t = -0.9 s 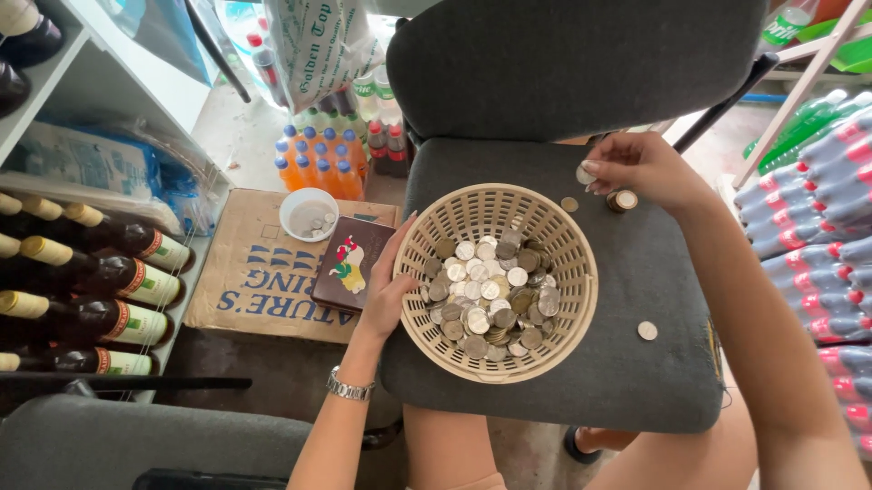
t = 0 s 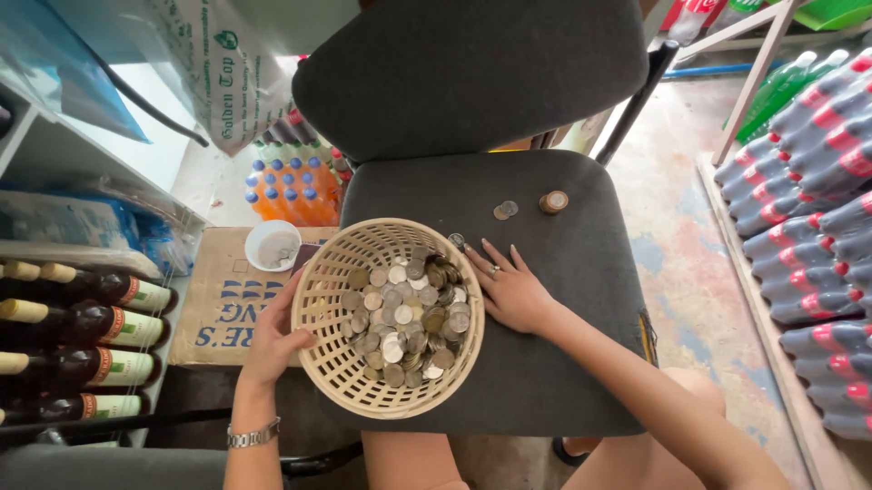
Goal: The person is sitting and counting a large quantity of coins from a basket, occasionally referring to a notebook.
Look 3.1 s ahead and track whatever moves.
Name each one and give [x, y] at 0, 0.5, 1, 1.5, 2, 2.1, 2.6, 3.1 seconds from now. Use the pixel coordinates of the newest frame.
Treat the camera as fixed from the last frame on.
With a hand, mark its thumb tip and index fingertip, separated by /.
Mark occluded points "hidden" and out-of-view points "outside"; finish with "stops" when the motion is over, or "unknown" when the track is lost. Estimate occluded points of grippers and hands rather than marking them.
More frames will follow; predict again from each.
beige plastic basket of coins: [388, 317] [395, 305] [402, 308] [393, 308] [388, 309] [383, 313] [307, 333] [335, 338]
small bunch of brass-colored coins: hidden hidden hidden hidden hidden hidden [435, 230] [474, 260]
left hand: [312, 340]/[305, 267] [321, 332]/[314, 256] [319, 333]/[313, 255] [313, 329]/[308, 254] [323, 361]/[296, 284] [322, 376]/[287, 300] [243, 394]/[199, 318] [264, 366]/[242, 298]
right hand: [472, 296]/[462, 261] [457, 239]/[464, 223] [475, 203]/[473, 191] [352, 292]/[372, 264] [336, 321]/[340, 295] [336, 334]/[331, 309] [422, 247]/[418, 218] [483, 280]/[496, 239]

